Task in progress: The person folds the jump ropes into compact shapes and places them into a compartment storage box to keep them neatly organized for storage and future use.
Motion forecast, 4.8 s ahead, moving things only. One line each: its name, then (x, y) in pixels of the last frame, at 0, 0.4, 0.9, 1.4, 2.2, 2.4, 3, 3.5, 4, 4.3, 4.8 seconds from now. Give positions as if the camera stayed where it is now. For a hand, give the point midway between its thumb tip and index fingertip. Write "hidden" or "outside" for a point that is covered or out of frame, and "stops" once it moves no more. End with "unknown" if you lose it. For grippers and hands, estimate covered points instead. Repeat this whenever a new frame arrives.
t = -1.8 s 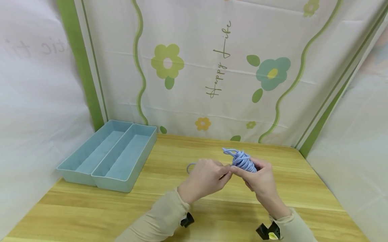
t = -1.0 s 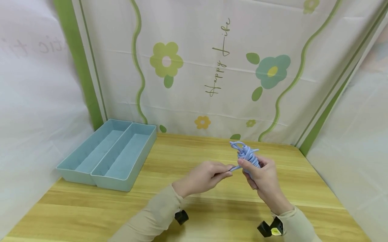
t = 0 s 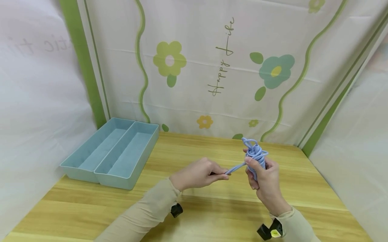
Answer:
light blue jump rope: (256, 160) (250, 161) (249, 162) (242, 169) (231, 177) (228, 176) (230, 170) (236, 166) (236, 165) (236, 170) (237, 171)
left hand: (229, 181) (223, 179) (219, 176) (215, 175) (215, 169) (215, 166) (228, 163) (231, 163) (228, 165) (228, 167) (232, 173)
right hand: (246, 156) (239, 161) (238, 162) (232, 175) (221, 176) (219, 173) (221, 168) (226, 164) (225, 167) (229, 170) (232, 170)

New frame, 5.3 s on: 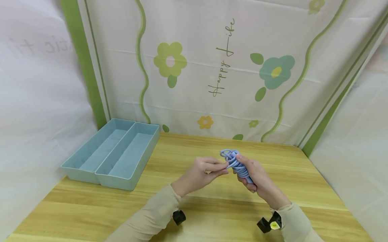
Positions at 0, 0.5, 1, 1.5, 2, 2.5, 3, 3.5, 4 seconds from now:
light blue jump rope: (239, 168) (239, 168) (240, 168) (236, 172) (233, 182) (234, 180) (233, 179) (234, 175) (234, 175)
left hand: (228, 172) (225, 170) (225, 174) (223, 183) (215, 177) (212, 161) (216, 159) (220, 160) (221, 167)
right hand: (237, 168) (237, 166) (239, 168) (234, 181) (234, 192) (234, 188) (234, 186) (234, 180) (234, 179)

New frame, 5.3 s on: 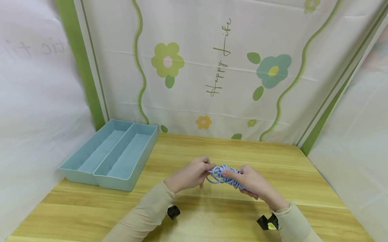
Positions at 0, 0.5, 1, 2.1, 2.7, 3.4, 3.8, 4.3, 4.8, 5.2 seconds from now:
light blue jump rope: (230, 178) (231, 176) (229, 175) (236, 172) (237, 173) (233, 174) (233, 174) (233, 174) (231, 175) (227, 176)
left hand: (215, 174) (219, 170) (218, 162) (216, 154) (215, 158) (218, 166) (222, 165) (219, 165) (208, 153) (198, 148)
right hand: (230, 184) (232, 183) (230, 182) (233, 173) (235, 174) (233, 177) (232, 178) (230, 178) (228, 179) (227, 184)

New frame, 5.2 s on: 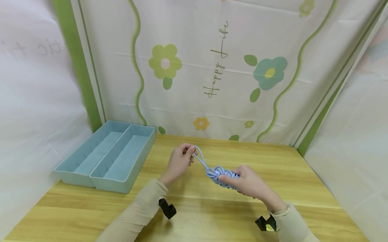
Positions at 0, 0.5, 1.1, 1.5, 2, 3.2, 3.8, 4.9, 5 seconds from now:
light blue jump rope: (225, 177) (225, 178) (224, 180) (221, 185) (220, 190) (220, 184) (229, 172) stops
left hand: (195, 150) (195, 153) (195, 155) (194, 153) (193, 150) (194, 152) (213, 161) (224, 165) (223, 164)
right hand: (225, 185) (225, 186) (226, 189) (221, 193) (218, 196) (219, 190) (227, 173) (229, 163) (229, 163)

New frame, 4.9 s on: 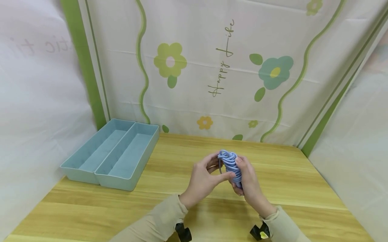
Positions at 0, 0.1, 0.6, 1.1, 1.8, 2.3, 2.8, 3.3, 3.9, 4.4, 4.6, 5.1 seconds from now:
light blue jump rope: (232, 169) (232, 169) (230, 170) (228, 171) (227, 169) (226, 167) (226, 166) (226, 170) (229, 170) (228, 172) (227, 171) (219, 169)
left hand: (229, 163) (228, 163) (229, 164) (231, 168) (227, 165) (227, 164) (230, 163) (229, 161) (233, 161) (230, 159) (228, 157) (220, 156)
right hand: (234, 162) (234, 162) (232, 163) (231, 163) (229, 169) (229, 169) (229, 166) (233, 163) (236, 162) (239, 159) (240, 159) (236, 160)

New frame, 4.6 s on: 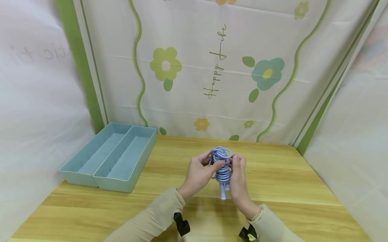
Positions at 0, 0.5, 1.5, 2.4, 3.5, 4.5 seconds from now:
light blue jump rope: (222, 170) (214, 169) (180, 160) (144, 148) (129, 155) (132, 163)
left hand: (223, 156) (215, 156) (182, 148) (140, 136) (130, 146) (131, 162)
right hand: (234, 158) (231, 159) (238, 164) (245, 164) (245, 166) (246, 167)

